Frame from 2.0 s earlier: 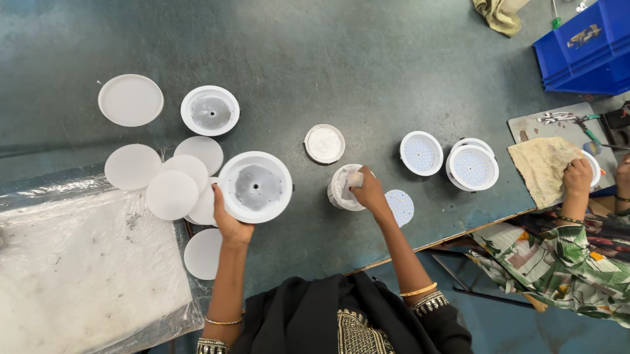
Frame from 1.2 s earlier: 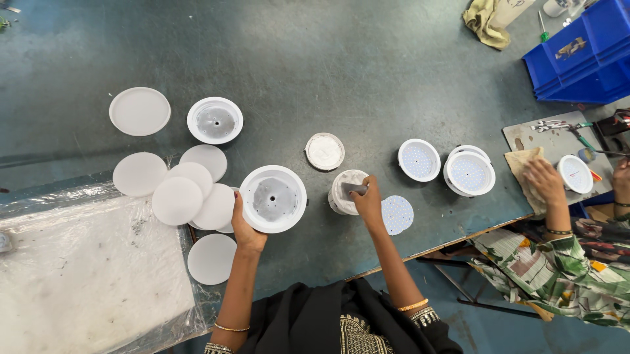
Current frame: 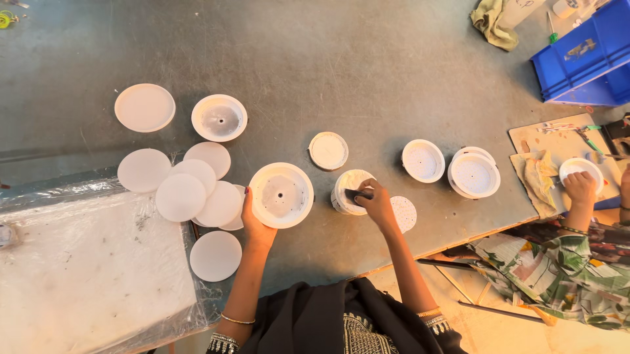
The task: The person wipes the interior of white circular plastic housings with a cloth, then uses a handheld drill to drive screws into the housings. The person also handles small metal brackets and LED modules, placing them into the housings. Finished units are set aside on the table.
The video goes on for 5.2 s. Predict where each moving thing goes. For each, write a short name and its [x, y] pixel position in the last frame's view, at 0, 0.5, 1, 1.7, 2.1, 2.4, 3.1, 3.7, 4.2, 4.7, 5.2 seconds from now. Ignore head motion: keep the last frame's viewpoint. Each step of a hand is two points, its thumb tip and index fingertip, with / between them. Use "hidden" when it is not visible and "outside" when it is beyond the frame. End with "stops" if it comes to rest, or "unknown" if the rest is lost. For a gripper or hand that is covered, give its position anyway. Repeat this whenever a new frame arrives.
white round plastic housing: [281, 195] [292, 198] [312, 199] [320, 198] [321, 200] [329, 207] [327, 207] [329, 202] [328, 210] [327, 208] [328, 204]
flat metal scraper: [357, 196] [362, 198] [367, 186] [323, 198] [346, 196] [340, 190] [320, 224] [329, 216] [338, 199] [341, 205] [320, 208]
left hand: [247, 190]/[262, 180] [260, 190]/[276, 179] [279, 186]/[299, 179] [290, 187]/[302, 179] [299, 188]/[306, 182] [313, 198]/[317, 186] [307, 180]/[320, 183] [316, 184]/[320, 181] [318, 200]/[319, 189] [311, 199]/[314, 189] [305, 195]/[312, 187]
right hand: [358, 200]/[361, 192] [363, 201]/[361, 193] [375, 192]/[367, 179] [329, 220]/[322, 199] [347, 197]/[349, 193] [343, 191]/[343, 200] [331, 240]/[317, 229] [336, 224]/[332, 205] [341, 208]/[336, 193] [342, 212]/[336, 200] [323, 227]/[322, 205]

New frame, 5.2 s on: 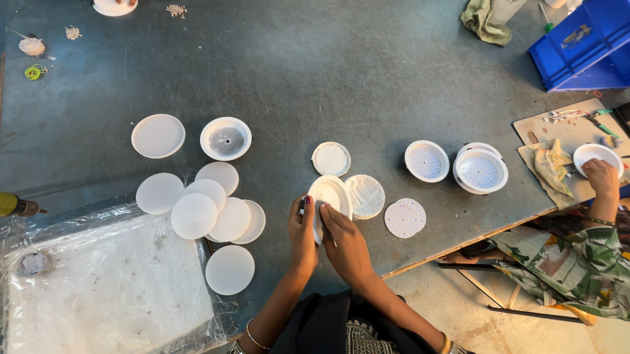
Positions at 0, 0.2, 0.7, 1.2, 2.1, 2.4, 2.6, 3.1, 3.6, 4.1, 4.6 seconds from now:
white round plastic housing: [330, 208] [326, 209] [330, 212] [334, 218] [325, 212] [324, 216] [318, 219] [321, 221] [294, 226] [285, 221] [285, 221]
flat metal scraper: [322, 212] [346, 206] [346, 207] [330, 214] [314, 234] [308, 229] [319, 241] [327, 215] [418, 214] [472, 200] [379, 195]
left hand: [306, 202]/[314, 193] [303, 203]/[311, 194] [308, 202]/[315, 194] [319, 206]/[324, 200] [300, 206]/[309, 198] [293, 200]/[310, 198] [283, 196]/[306, 197] [296, 210]/[306, 204] [266, 213]/[272, 215] [406, 248]/[407, 233] [422, 230]/[414, 206]
right hand: [326, 231]/[323, 209] [346, 209]/[347, 204] [344, 210]/[347, 208] [329, 222]/[325, 208] [323, 244]/[318, 231] [321, 242]/[305, 223] [341, 255]/[316, 244] [332, 235]/[329, 213] [421, 221]/[420, 220] [477, 206]/[477, 198] [385, 196]/[379, 192]

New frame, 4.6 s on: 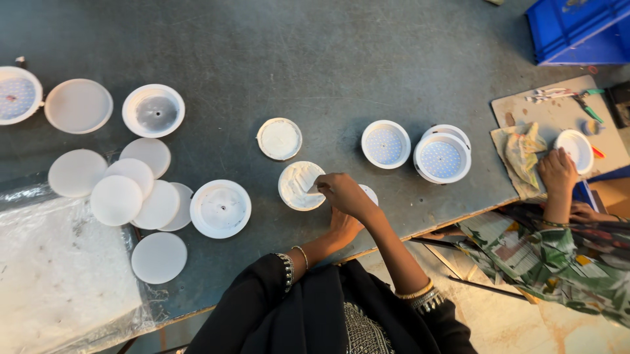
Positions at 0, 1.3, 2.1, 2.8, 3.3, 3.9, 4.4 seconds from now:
flat metal scraper: [316, 188] [299, 183] [277, 189] [271, 209] [261, 210] [264, 241] [261, 228]
round LED board: [362, 202] [230, 198] [255, 196] [251, 204] [258, 215] [251, 217] [258, 204]
left hand: [370, 220]/[364, 195] [207, 196]/[229, 180] [223, 194]/[252, 181] [220, 204]/[250, 188] [238, 215]/[259, 196] [218, 205]/[254, 200] [238, 204]/[261, 185]
right hand: [323, 189]/[318, 184] [295, 185]/[297, 166] [283, 202]/[281, 183] [272, 218]/[274, 203] [260, 218]/[261, 206] [286, 248]/[266, 234] [260, 237]/[259, 220]

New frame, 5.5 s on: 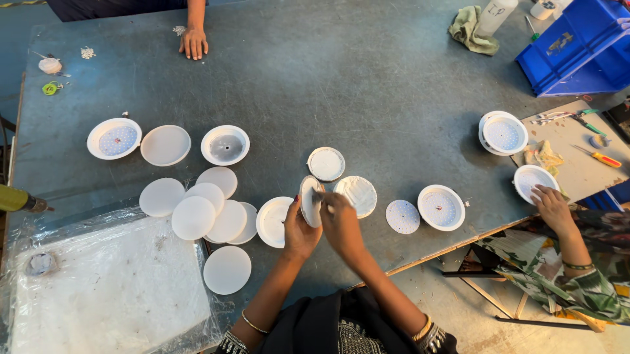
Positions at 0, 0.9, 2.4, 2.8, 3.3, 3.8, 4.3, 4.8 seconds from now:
white round plastic housing: [281, 222] [282, 221] [490, 185] stops
flat metal scraper: [319, 198] [452, 225] [611, 266] [564, 211] [516, 197] [483, 195] [452, 193] [354, 199]
white round plastic housing: [224, 146] [224, 146] [224, 146] [224, 146] [224, 146] [224, 146] [224, 146] [244, 148]
round LED board: [311, 201] [283, 222] [489, 187] stops
white housing with wired LED module: [441, 207] [441, 207] [469, 196] [464, 207] [261, 160] [155, 81] [127, 8] [127, 8]
left hand: [295, 196]/[313, 187] [279, 222]/[258, 213] [444, 189]/[434, 172] [432, 207]/[429, 204] [245, 174]/[246, 177] [166, 104]/[166, 111] [219, 101]/[212, 116] [242, 128]/[238, 135]
right hand: [321, 204]/[317, 192] [452, 227]/[456, 222] [610, 266]/[609, 265] [571, 215]/[571, 216] [518, 206]/[509, 196] [519, 157]/[518, 156] [454, 191]/[458, 190] [360, 201]/[353, 201]

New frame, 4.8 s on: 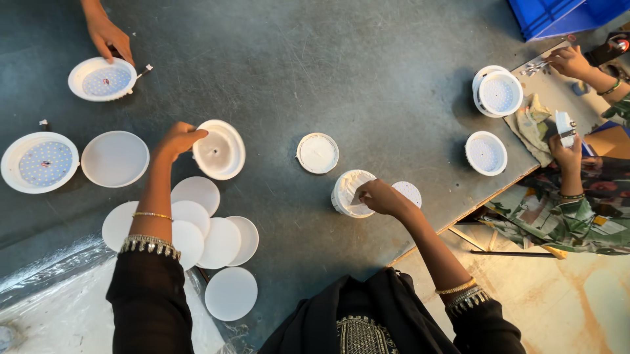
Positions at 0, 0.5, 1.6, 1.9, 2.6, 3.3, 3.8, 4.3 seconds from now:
flat metal scraper: [358, 197] [361, 194] [357, 190] [363, 190] [318, 208] [330, 202] [313, 233] [327, 222]
white round plastic housing: [219, 149] [249, 178] [287, 216] [290, 217] [316, 209] [326, 220] [323, 217] [316, 216]
left hand: [213, 130]/[208, 137] [220, 188]/[232, 169] [246, 222]/[271, 203] [252, 219]/[273, 202] [282, 211]/[299, 196] [304, 216]/[310, 201] [298, 206]/[307, 199] [287, 203]/[300, 194]
right hand: [365, 199]/[357, 198] [364, 197]/[359, 192] [352, 193]/[365, 180] [361, 192]/[367, 185] [325, 227]/[319, 207] [334, 199]/[335, 201] [323, 245]/[309, 231] [350, 229]/[335, 221]

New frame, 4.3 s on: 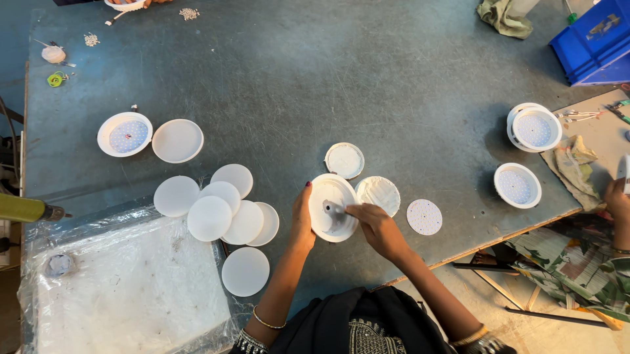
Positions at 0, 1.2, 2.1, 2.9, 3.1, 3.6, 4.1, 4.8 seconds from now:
flat metal scraper: [340, 208] [336, 214] [343, 207] [433, 203] [475, 208] [526, 213] [507, 214] outside
white round plastic housing: [333, 207] [331, 206] [335, 208] [297, 223] stops
round LED board: [424, 216] [424, 216] [424, 216] [424, 216] [424, 216] [428, 214] [451, 250] hidden
left hand: [307, 187]/[320, 185] [308, 194]/[315, 186] [312, 198]/[320, 187] [274, 226]/[272, 215] [305, 219]/[281, 211] [442, 231]/[427, 195] [435, 230]/[427, 198] [435, 268]/[447, 260]
right hand: [361, 219]/[348, 208] [340, 220]/[333, 209] [353, 217]/[341, 202] [440, 209]/[432, 202] [483, 212]/[475, 203] [537, 217]/[525, 210] [517, 219]/[507, 211] outside

